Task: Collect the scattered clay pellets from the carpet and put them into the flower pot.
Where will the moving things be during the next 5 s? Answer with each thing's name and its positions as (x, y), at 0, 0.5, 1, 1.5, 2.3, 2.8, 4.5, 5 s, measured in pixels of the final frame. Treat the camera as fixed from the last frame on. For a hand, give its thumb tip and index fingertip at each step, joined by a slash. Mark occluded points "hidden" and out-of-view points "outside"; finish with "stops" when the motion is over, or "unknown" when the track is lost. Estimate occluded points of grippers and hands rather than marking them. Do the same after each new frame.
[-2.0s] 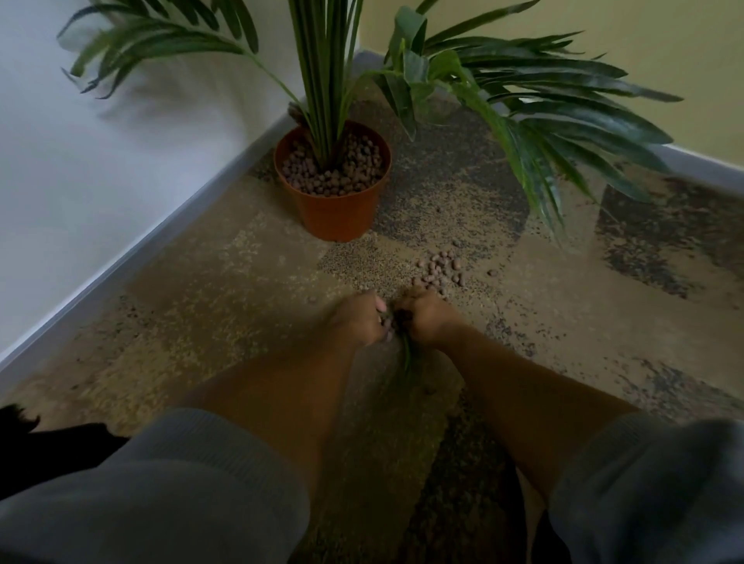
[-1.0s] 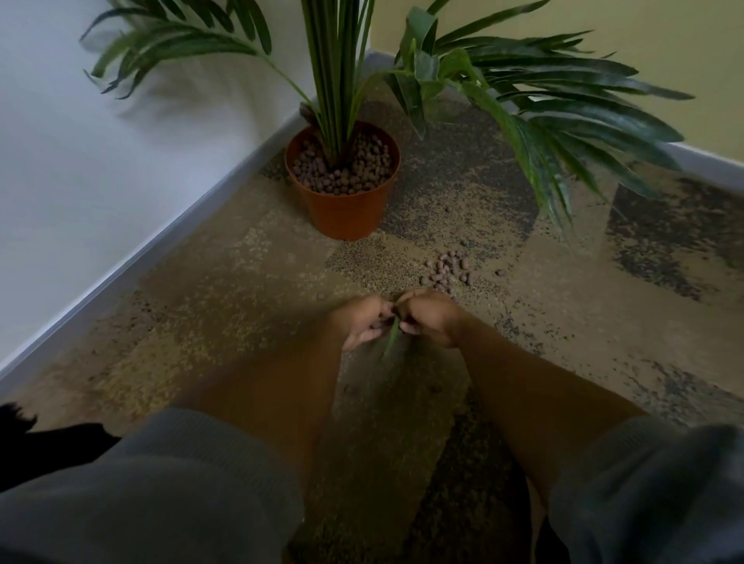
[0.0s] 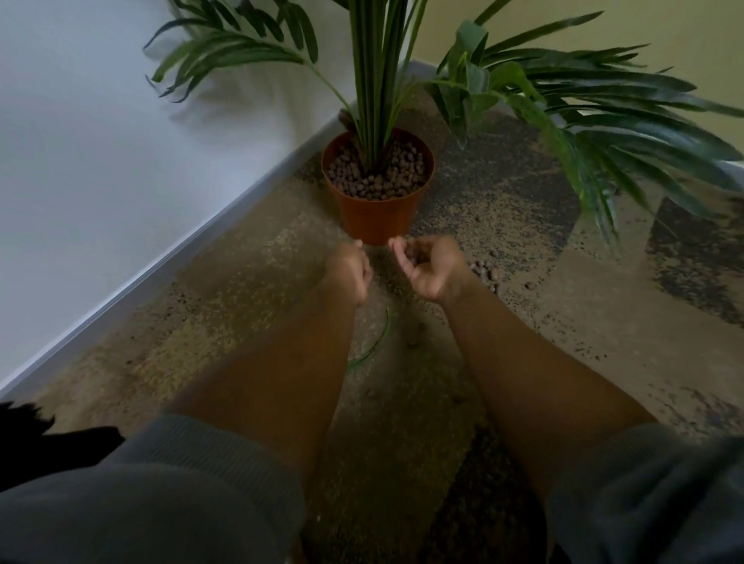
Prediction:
handful of brown clay pellets: (414, 255) (391, 166) hidden hidden hidden hidden hidden hidden
left hand: (356, 249)/(365, 244) (347, 143)/(374, 144) (326, 210)/(335, 205) (358, 292)/(359, 280) (378, 375)/(382, 368) (380, 401)/(381, 388) unknown
right hand: (412, 242)/(405, 236) (411, 159)/(393, 154) (394, 205)/(385, 201) (408, 331)/(419, 334) (435, 365)/(434, 357) (450, 391)/(448, 378) unknown

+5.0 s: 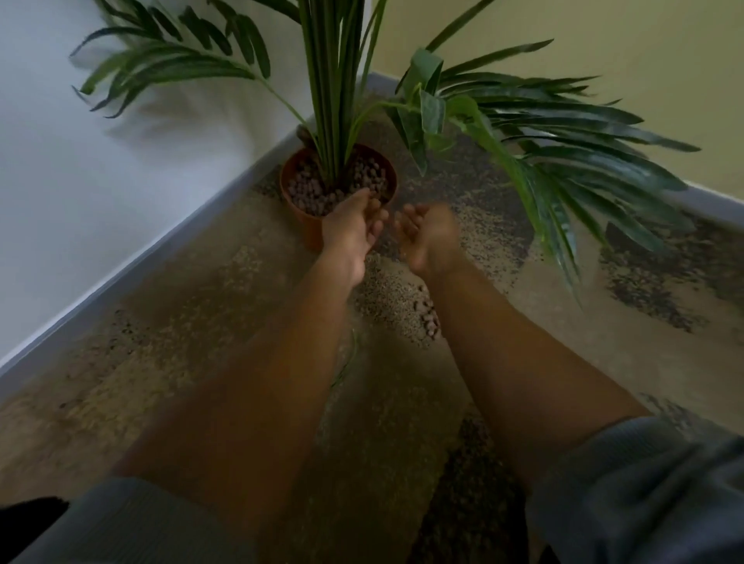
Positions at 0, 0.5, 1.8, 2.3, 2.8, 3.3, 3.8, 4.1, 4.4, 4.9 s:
handful of brown clay pellets: (428, 316) (435, 305) (427, 305) (431, 306) (422, 307) (412, 308) (400, 309) (398, 275) (387, 211) (363, 183)
left hand: (363, 200)/(371, 192) (422, 313)/(411, 286) (437, 310)/(411, 264) (438, 310)/(418, 280) (423, 329)/(418, 303) (412, 326)/(408, 333) (382, 295)/(398, 298) (332, 269)/(344, 261) (305, 214)/(316, 198) (304, 180)/(322, 173)
right hand: (422, 213)/(411, 208) (463, 288)/(480, 291) (440, 238)/(448, 225) (426, 259)/(434, 253) (428, 307)/(438, 317) (416, 310)/(415, 315) (415, 291)/(405, 289) (414, 263)/(394, 252) (402, 204)/(387, 190) (386, 183)/(373, 172)

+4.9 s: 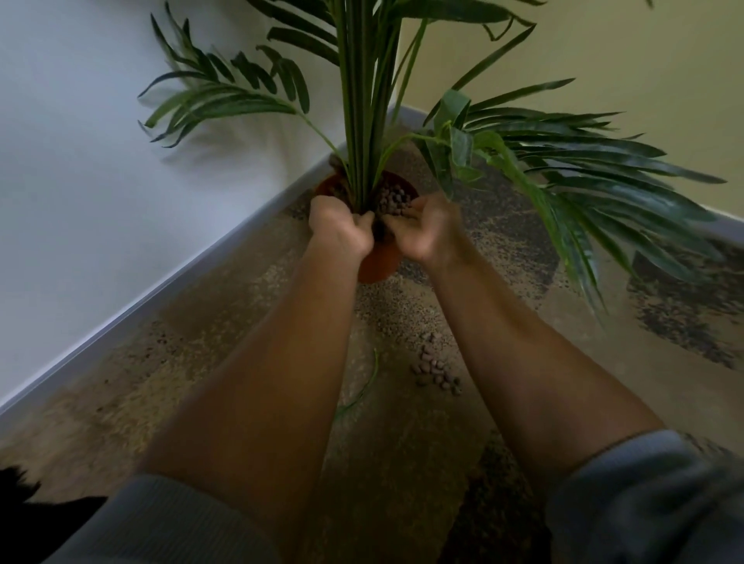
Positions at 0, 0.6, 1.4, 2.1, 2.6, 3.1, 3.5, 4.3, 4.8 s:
handful of brown clay pellets: (434, 365) (434, 365) (451, 373) (440, 371) (433, 372) (423, 358) (411, 321) (387, 211) hidden
left hand: (335, 204)/(352, 197) (423, 259)/(429, 258) (449, 348)/(448, 342) (427, 394)/(428, 368) (434, 375)/(443, 374) (421, 327)/(425, 349) (385, 298)/(394, 301) (336, 191)/(361, 184) (369, 231)/(377, 232)
right hand: (412, 207)/(400, 197) (461, 295)/(457, 298) (468, 349)/(474, 348) (436, 390)/(435, 367) (437, 364)/(432, 358) (423, 348)/(416, 346) (428, 305)/(417, 303) (397, 204)/(389, 203) (426, 250)/(415, 250)

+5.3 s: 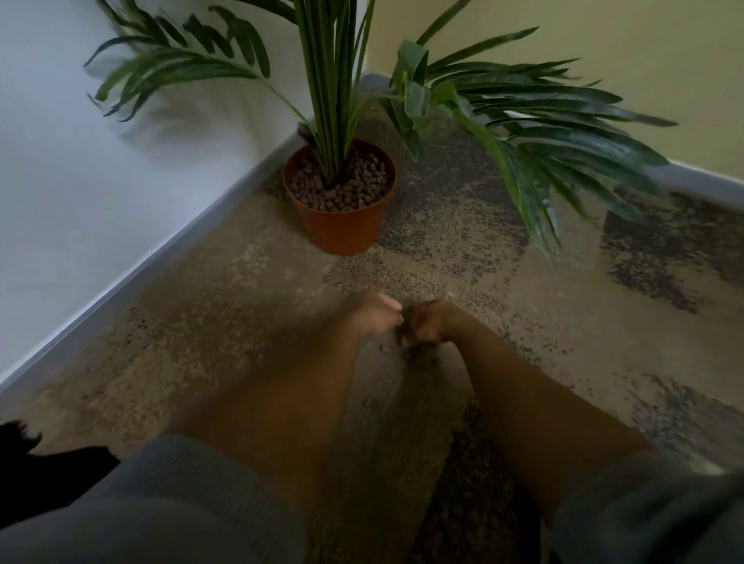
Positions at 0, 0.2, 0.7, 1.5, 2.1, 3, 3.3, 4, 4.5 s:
few brown clay pellets: (409, 342) (412, 351) (416, 350) (402, 334) (391, 321) (364, 190) (348, 182) hidden hidden
left hand: (402, 318)/(403, 311) (396, 355)/(399, 342) (386, 366)/(391, 360) (374, 400)/(379, 393) (380, 306)/(390, 310) (318, 176)/(332, 170) (308, 168)/(331, 164) (345, 326)/(345, 326) (354, 357)/(350, 352)
right hand: (402, 339)/(407, 323) (419, 372)/(414, 335) (420, 364)/(413, 347) (404, 345)/(408, 349) (409, 304)/(406, 302) (375, 179)/(364, 167) (362, 173)/(360, 164) (358, 301)/(356, 305) (357, 330)/(351, 335)

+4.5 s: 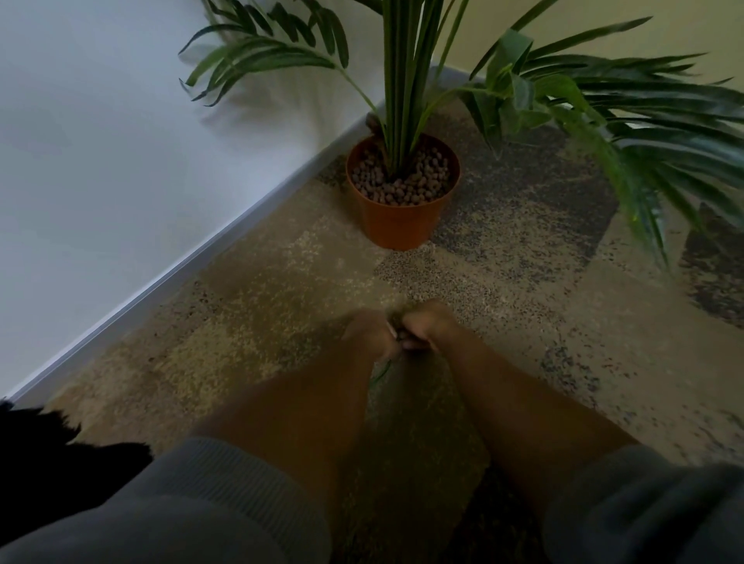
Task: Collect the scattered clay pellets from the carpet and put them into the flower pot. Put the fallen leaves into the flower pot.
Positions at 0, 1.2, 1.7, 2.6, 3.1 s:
narrow green leaf: (381, 372) (412, 288) (398, 183) (376, 185) (369, 183)
left hand: (398, 353)/(395, 347) (410, 277)/(414, 274) (388, 313)/(363, 287) (394, 318)/(364, 291) (393, 317)/(364, 291)
right hand: (405, 326)/(398, 330) (429, 262)/(427, 260) (436, 186)/(440, 182) (409, 189)/(400, 178) (385, 169)/(398, 181)

